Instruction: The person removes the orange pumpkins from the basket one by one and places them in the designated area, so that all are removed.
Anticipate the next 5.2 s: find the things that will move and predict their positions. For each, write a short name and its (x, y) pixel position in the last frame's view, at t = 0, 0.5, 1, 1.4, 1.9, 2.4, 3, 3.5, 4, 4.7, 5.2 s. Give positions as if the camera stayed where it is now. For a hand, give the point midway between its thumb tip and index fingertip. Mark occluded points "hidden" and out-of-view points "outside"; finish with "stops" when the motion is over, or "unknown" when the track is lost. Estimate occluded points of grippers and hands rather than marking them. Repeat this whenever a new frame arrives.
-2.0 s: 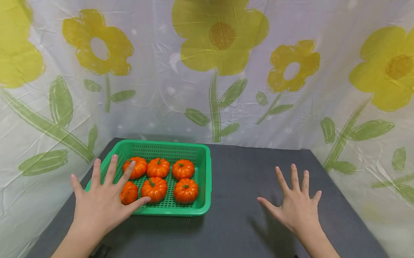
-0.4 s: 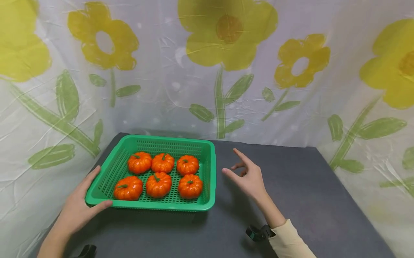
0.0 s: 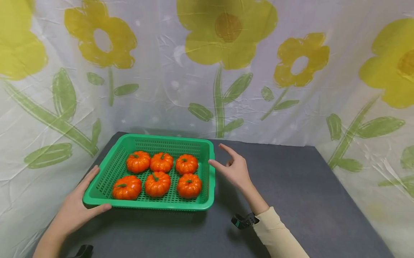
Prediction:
right hand: (211, 153) (197, 149) (193, 148) (188, 146) (186, 146) (184, 143) (178, 145) (181, 156) (183, 168) (185, 166) (183, 159)

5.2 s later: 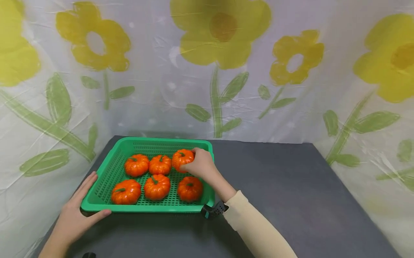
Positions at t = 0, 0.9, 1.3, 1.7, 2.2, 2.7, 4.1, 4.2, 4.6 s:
small orange pumpkin: (183, 161) (203, 157) (222, 156) (232, 156) stops
right hand: (181, 161) (203, 157) (222, 156) (231, 156) (233, 154) stops

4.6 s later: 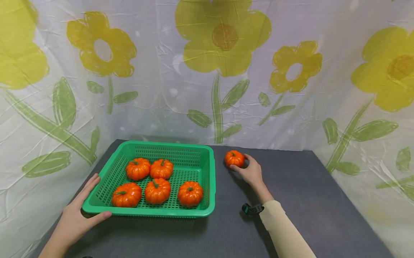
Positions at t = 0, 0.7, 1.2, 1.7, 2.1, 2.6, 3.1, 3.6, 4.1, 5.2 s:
right hand: (234, 159) (232, 152) (221, 148) (212, 147) (201, 150) (186, 158) (178, 167) (175, 174) (178, 184) (185, 191)

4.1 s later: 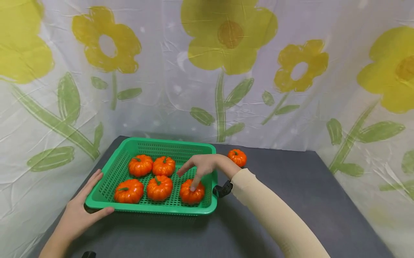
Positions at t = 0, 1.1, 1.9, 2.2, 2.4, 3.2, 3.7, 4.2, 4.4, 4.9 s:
small orange pumpkin: (192, 192) (189, 194) (186, 194) (184, 190) (184, 188) (183, 181) (184, 175) (190, 170) (195, 170) (208, 162)
right hand: (180, 182) (187, 189) (185, 190) (184, 185) (184, 183) (184, 178) (184, 174) (191, 170) (196, 170) (209, 164)

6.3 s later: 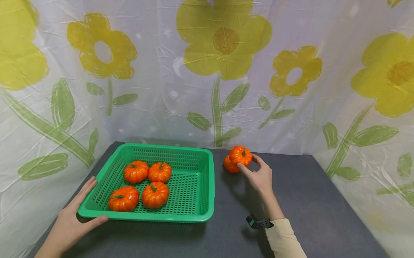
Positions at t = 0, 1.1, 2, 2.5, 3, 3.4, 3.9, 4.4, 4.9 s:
small orange pumpkin: (241, 157) (258, 164) (254, 166) stops
right hand: (240, 158) (257, 166) (255, 167) (253, 166) (252, 165) (253, 166) (255, 166) (256, 166) (258, 164)

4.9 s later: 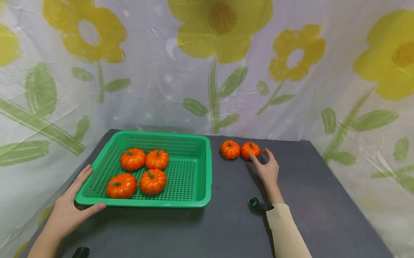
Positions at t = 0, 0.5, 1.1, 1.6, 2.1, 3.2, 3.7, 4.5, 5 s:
right hand: (255, 151) (251, 141) (225, 141) (213, 133) (200, 129) (164, 121) (155, 129) (153, 142) (155, 149)

